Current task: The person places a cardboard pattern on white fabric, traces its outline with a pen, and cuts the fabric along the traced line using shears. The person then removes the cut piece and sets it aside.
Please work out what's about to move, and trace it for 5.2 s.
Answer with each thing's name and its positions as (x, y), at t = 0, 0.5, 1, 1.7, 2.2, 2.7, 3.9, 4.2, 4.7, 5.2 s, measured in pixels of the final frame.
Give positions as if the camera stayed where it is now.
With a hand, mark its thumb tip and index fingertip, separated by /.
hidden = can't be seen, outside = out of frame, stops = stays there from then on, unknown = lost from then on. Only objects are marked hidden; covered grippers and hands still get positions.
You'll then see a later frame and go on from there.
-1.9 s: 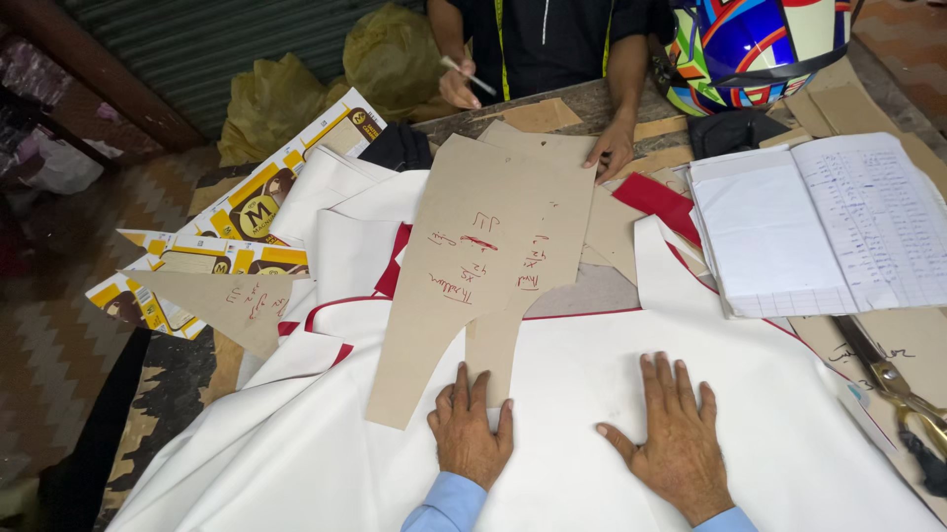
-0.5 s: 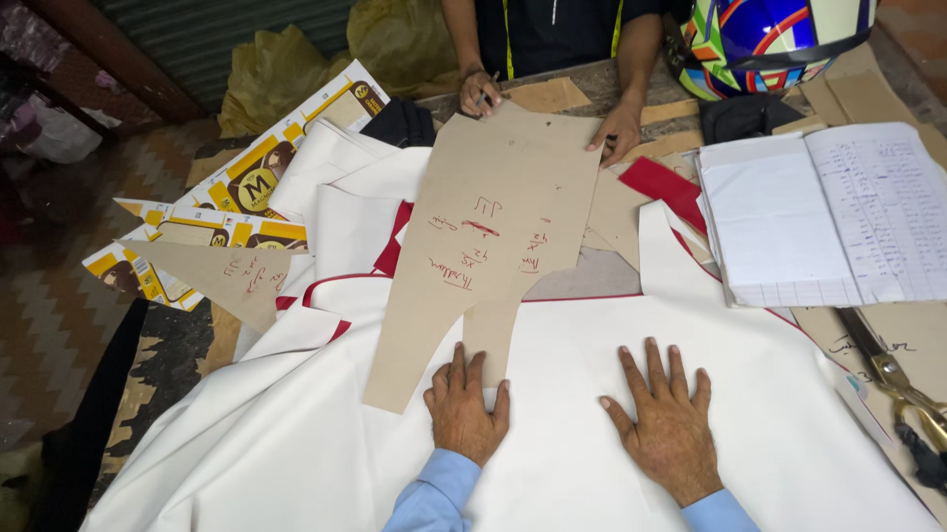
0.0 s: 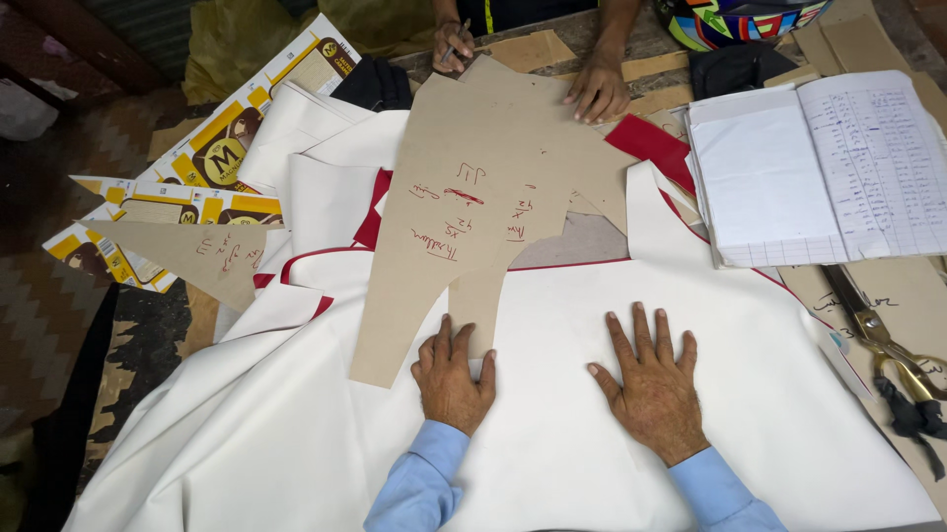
cardboard pattern with curved notch and red writing: (536, 192) (536, 192) (536, 192) (536, 192) (536, 192) (537, 174) (567, 356) (571, 352) (577, 362) (577, 362)
cardboard pattern with red scribbled-out mark: (454, 207) (454, 207) (454, 207) (454, 207) (454, 207) (453, 187) (420, 219) (427, 209) (430, 228) (563, 295)
left hand: (491, 357)/(468, 327) (484, 365)/(457, 319) (474, 365)/(449, 322) (472, 368)/(451, 329) (472, 371)/(452, 332) (441, 365)/(434, 319) (412, 335)/(395, 309) (391, 307)/(366, 283) (341, 277)/(327, 249) (396, 373)/(402, 326)
right hand: (591, 368)/(612, 317) (588, 375)/(608, 323) (589, 375)/(610, 323) (590, 375)/(612, 323) (591, 376)/(612, 325) (603, 199)/(586, 207) (677, 349)/(695, 312) (685, 335)/(711, 304) (698, 350)/(766, 294) (604, 352)/(608, 310)

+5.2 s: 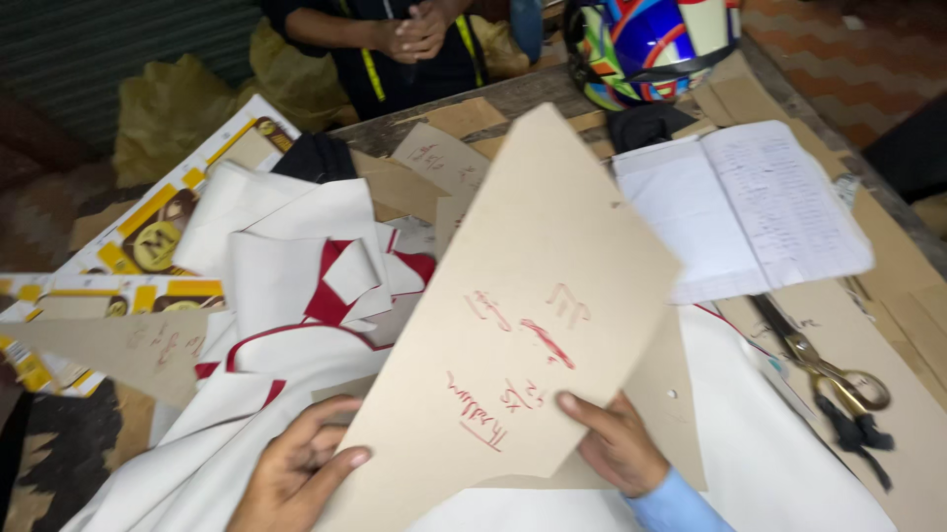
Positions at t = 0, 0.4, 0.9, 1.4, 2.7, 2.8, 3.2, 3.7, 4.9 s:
cardboard pattern with red scribbled-out mark: (525, 350) (655, 287) (202, 242) (246, 261) stops
notebook with blue floral cover: (732, 211) (732, 211) (732, 211) (732, 211) (750, 205) (757, 197) (702, 210) (803, 193) (822, 203)
left hand: (362, 453)/(366, 400) (311, 476)/(315, 413) (98, 404)/(114, 386) (453, 414)/(436, 379) (460, 387)/(442, 360) (463, 387)/(445, 360) (462, 387)/(446, 360) (463, 389)/(448, 357) (458, 381)/(447, 352)
right hand: (570, 404)/(569, 358) (657, 347)/(648, 301) (253, 299)/(263, 283) (638, 305)/(639, 267) (903, 229)/(879, 235) (928, 229)/(885, 227) (706, 256)/(739, 245) (827, 222)/(874, 205) (724, 329)/(756, 332)

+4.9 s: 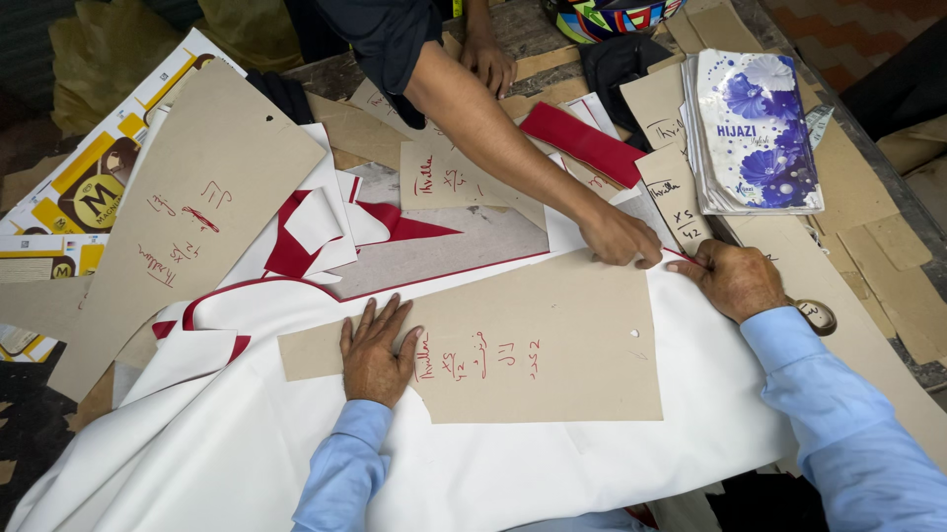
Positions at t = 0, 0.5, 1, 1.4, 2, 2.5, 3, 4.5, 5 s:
large white fabric with red edge: (436, 451) (438, 443) (419, 435) (419, 435) (419, 435) (426, 443) (426, 444) (416, 436) (416, 436)
left hand: (420, 332)/(408, 306) (435, 343)/(407, 305) (433, 349)/(404, 300) (367, 368)/(346, 313) (320, 339)/(299, 309) (290, 333)/(201, 280) (273, 345)/(236, 318) (329, 367)/(325, 344) (326, 369)/(324, 346)
right hand: (670, 269)/(699, 271) (679, 266)/(703, 255) (627, 321)/(637, 291) (627, 318)/(637, 290) (643, 319)/(651, 295) (643, 321)/(654, 298) (640, 327)/(649, 297) (655, 315)/(656, 305) (661, 306)/(650, 299)

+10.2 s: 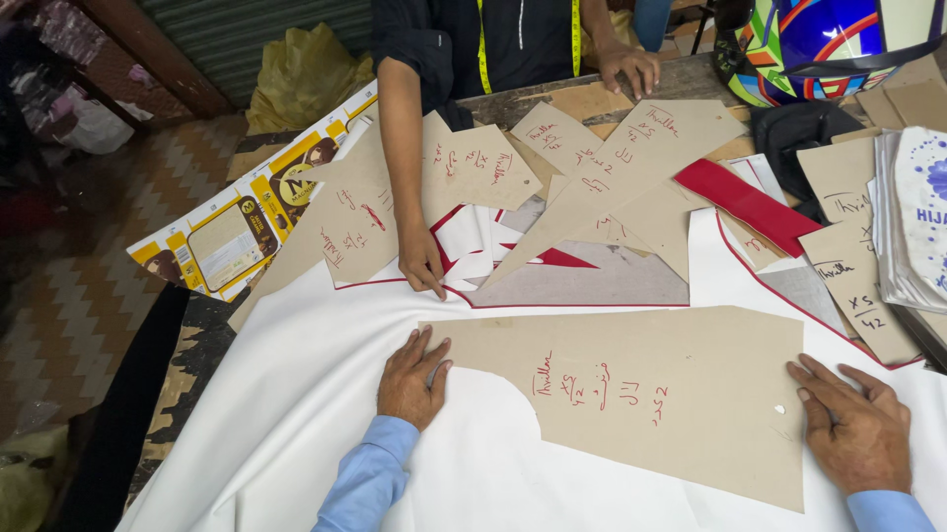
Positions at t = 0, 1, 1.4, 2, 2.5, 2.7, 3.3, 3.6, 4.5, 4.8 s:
left hand: (448, 363)/(447, 342) (443, 363)/(444, 341) (475, 328)/(456, 305) (488, 318)/(454, 302) (492, 324)/(453, 300) (492, 325)/(453, 300) (492, 328)/(451, 300) (491, 328)/(451, 300) (480, 342)/(463, 313) (473, 354)/(461, 332)

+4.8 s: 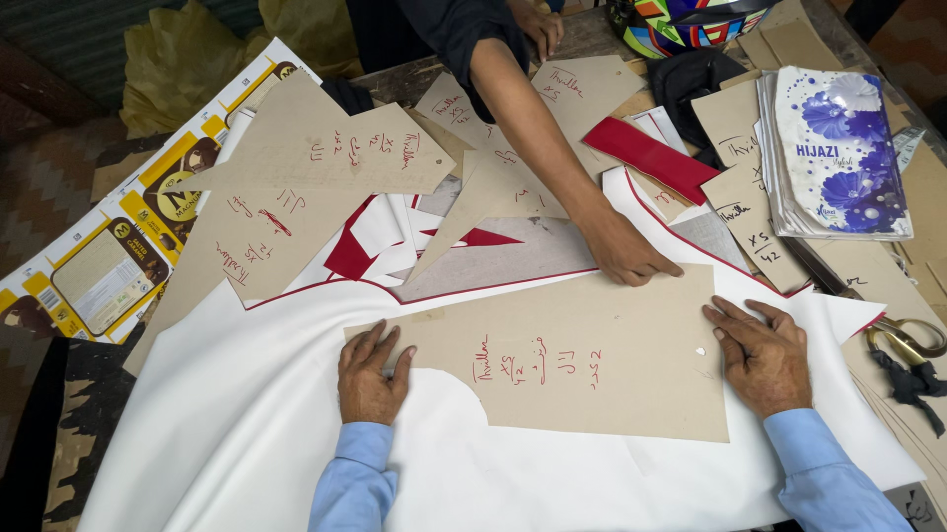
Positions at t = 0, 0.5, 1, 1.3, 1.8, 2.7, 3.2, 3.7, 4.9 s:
left hand: (411, 352)/(396, 332) (423, 355)/(396, 333) (413, 297)/(380, 271) (426, 367)/(387, 323) (421, 369)/(385, 327) (412, 370)/(402, 321) (414, 368)/(406, 324) (426, 371)/(410, 322) (427, 359)/(398, 315)
right hand: (717, 335)/(706, 313) (717, 336)/(705, 312) (726, 259)/(716, 242) (708, 328)/(697, 308) (703, 344)/(694, 321) (700, 338)/(689, 314) (699, 343)/(688, 319) (687, 343)/(691, 317) (712, 323)/(704, 303)

